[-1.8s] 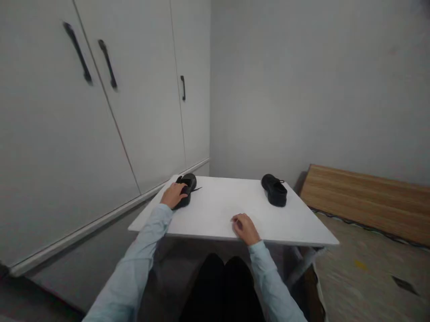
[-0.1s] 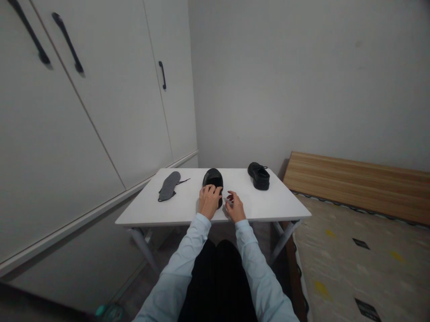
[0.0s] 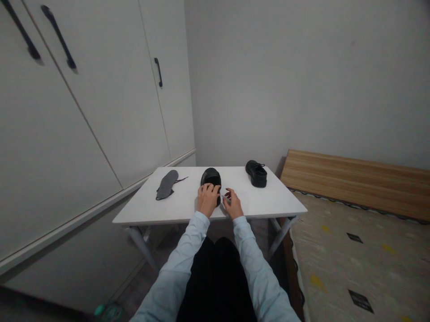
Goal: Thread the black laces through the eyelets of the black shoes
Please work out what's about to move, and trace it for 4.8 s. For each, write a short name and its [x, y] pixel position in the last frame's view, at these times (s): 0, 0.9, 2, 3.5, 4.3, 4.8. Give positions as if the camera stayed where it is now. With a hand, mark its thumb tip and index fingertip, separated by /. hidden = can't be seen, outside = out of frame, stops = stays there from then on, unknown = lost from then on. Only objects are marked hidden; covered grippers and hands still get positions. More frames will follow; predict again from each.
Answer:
gray insole: [167, 184] [167, 184] [170, 181] [218, 176] [215, 191] [213, 202]
left hand: [219, 194]/[220, 186] [199, 177]/[193, 167] [177, 189]/[173, 189] [214, 188]/[215, 184] [208, 167]/[208, 155] [205, 177]/[212, 173]
right hand: [225, 199]/[225, 189] [216, 202]/[220, 184] [216, 202]/[221, 184] [218, 179]/[223, 174] [220, 191]/[220, 183] [217, 199]/[215, 192]

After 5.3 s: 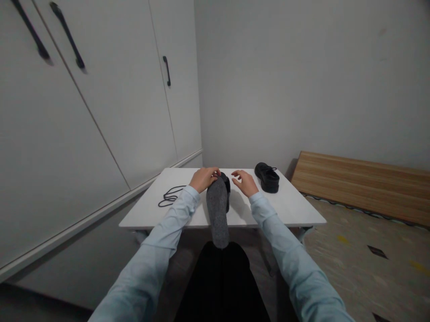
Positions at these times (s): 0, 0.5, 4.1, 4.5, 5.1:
black leather shoe: [226, 188] [213, 198] [220, 194] [219, 193] [218, 191]
right hand: [233, 179]/[231, 176] [225, 183]/[220, 181] [217, 201]/[218, 199] [218, 201]/[218, 199] [215, 204]/[222, 204]

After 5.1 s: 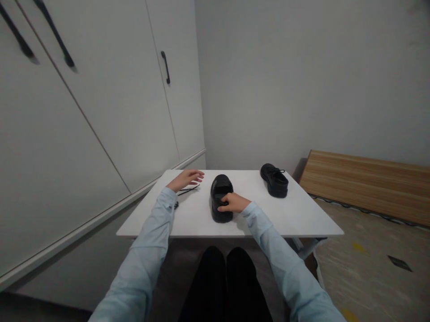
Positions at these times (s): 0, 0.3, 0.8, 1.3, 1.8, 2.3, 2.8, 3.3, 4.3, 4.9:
black shoelace: [183, 192] [183, 192] [164, 198] [170, 189] [174, 185] [174, 183] [177, 185] [180, 188] [198, 193] [201, 191]
left hand: [201, 175]/[204, 176] [193, 186]/[196, 185] [193, 189]/[194, 189] [206, 173]/[206, 173] [213, 181]/[213, 181] [208, 183]/[211, 184] [211, 184]/[214, 184] [213, 183]/[215, 183] [228, 178]/[230, 179] [230, 182]/[230, 183]
right hand: [218, 210]/[226, 211] [218, 210]/[223, 210] [220, 211]/[224, 211] [222, 174]/[219, 176] [217, 184]/[214, 179] [220, 185]/[215, 183] [219, 185]/[217, 183] [219, 182]/[218, 183] [232, 181]/[233, 180] [237, 182]/[237, 182]

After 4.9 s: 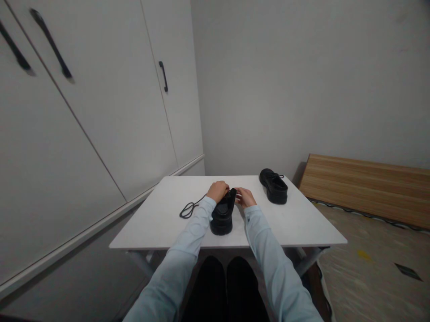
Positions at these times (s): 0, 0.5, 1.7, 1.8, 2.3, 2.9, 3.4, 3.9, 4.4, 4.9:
black shoelace: [191, 208] [191, 208] [202, 200] [202, 201] [206, 201] [202, 197] [208, 187] [226, 182] [210, 202] [208, 210]
left hand: [228, 190]/[229, 191] [229, 189]/[229, 190] [206, 192]/[206, 194] [205, 193]/[205, 195] [205, 202]/[205, 201] [203, 181]/[201, 177] [218, 168]/[215, 163] [219, 187]/[221, 182] [222, 180]/[223, 177] [221, 180]/[220, 180]
right hand: [235, 189]/[235, 189] [235, 189]/[234, 189] [233, 188]/[237, 190] [234, 188]/[237, 190] [236, 187]/[239, 189] [242, 178]/[243, 180] [228, 172]/[231, 175] [235, 175]/[235, 176] [221, 182]/[219, 180] [227, 179]/[225, 178]

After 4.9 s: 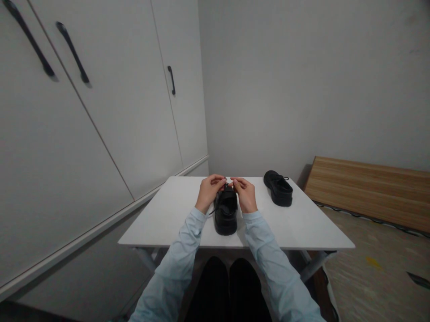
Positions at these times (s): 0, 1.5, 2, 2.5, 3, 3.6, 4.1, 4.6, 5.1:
black shoelace: [214, 209] [214, 208] [220, 181] [223, 168] [224, 156] [218, 156] [196, 183] [206, 195] [187, 193]
left hand: [227, 180]/[226, 180] [230, 177]/[229, 174] [226, 153]/[226, 152] [230, 133]/[230, 131] [236, 107]/[236, 105] [224, 110]/[223, 107] [197, 146]/[196, 144] [214, 184]/[214, 183] [215, 193]/[217, 192]
right hand: [233, 180]/[230, 179] [226, 199]/[231, 184] [227, 198]/[233, 187] [228, 197]/[234, 187] [228, 199]/[234, 187] [228, 199]/[235, 188] [228, 200]/[235, 187] [228, 203]/[224, 190] [220, 193]/[220, 193]

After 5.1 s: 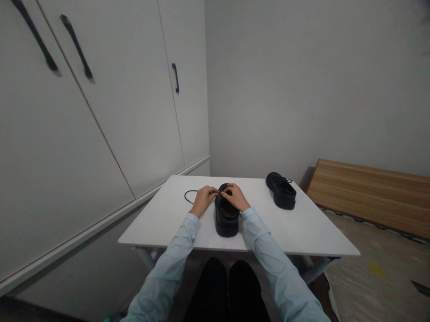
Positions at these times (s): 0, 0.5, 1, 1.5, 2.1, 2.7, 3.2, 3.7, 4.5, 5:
black shoelace: [189, 193] [189, 193] [190, 193] [213, 194] [212, 194] [239, 185] [246, 184] [245, 187] [238, 191] [237, 193]
left hand: [217, 194]/[219, 193] [217, 196]/[221, 194] [219, 195]/[222, 191] [210, 192]/[215, 188] [212, 183]/[210, 182] [216, 189]/[219, 188] [233, 189]/[239, 187] [232, 197]/[235, 194] stops
right hand: [222, 194]/[222, 194] [225, 197]/[223, 195] [225, 196]/[221, 194] [226, 194]/[225, 195] [234, 187]/[234, 189] [252, 179]/[252, 182] [273, 172]/[274, 175] [274, 172]/[275, 175] [237, 188]/[238, 194] [236, 188]/[236, 194]

